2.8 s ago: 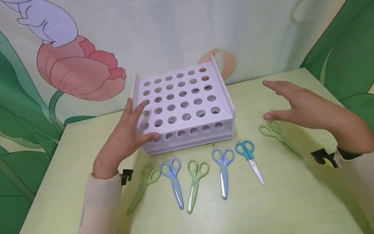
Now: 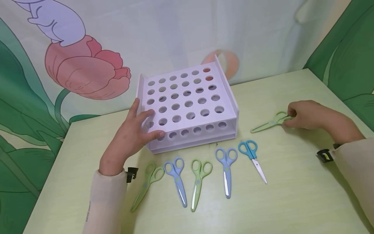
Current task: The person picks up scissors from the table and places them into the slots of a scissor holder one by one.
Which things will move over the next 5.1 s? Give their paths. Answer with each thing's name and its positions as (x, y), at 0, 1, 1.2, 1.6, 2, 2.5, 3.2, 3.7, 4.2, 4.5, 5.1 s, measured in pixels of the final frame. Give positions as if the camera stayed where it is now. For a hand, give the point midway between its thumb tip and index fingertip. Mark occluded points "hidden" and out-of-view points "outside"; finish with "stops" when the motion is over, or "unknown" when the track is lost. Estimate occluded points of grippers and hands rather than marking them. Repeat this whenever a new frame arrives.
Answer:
light green scissors: (272, 124) (268, 111) (269, 111) (268, 109) (264, 107) (256, 105) (245, 101) (235, 97) (226, 95) stops
right hand: (279, 121) (274, 100) (272, 98) (269, 97) (265, 96) (259, 94) (251, 87) (240, 77) (230, 78) stops

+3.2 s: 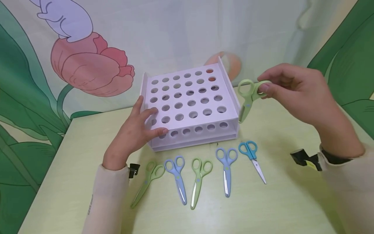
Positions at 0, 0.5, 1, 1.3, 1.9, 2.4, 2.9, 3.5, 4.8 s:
light green scissors: (248, 101) (240, 96) (231, 94) (233, 93) (233, 93) (226, 96) (225, 95) (219, 97) (217, 98)
right hand: (254, 88) (244, 78) (234, 79) (236, 77) (235, 77) (228, 81) (228, 79) (223, 83) (220, 83)

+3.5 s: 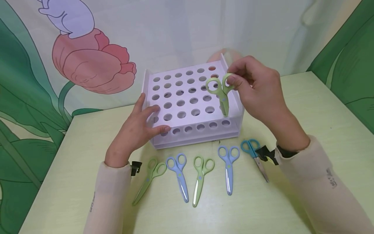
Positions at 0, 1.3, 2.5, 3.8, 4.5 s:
right hand: (227, 80) (224, 80) (231, 73) (223, 89) (220, 92)

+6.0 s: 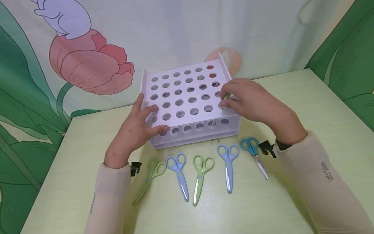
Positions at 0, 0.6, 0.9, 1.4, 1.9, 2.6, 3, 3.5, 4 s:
light green scissors: (223, 103) (220, 99) (215, 101) hidden hidden hidden hidden hidden hidden
right hand: (219, 106) (213, 104) (209, 108) (208, 107) (208, 108) stops

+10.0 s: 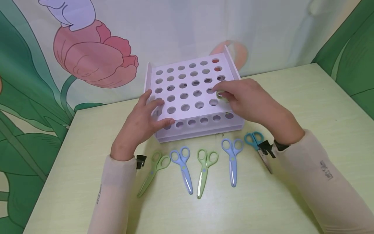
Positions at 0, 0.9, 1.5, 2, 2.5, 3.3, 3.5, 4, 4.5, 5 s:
right hand: (216, 97) (217, 99) (212, 103) (211, 103) (210, 97) (194, 119) (189, 125) (183, 140) (195, 148) (203, 155)

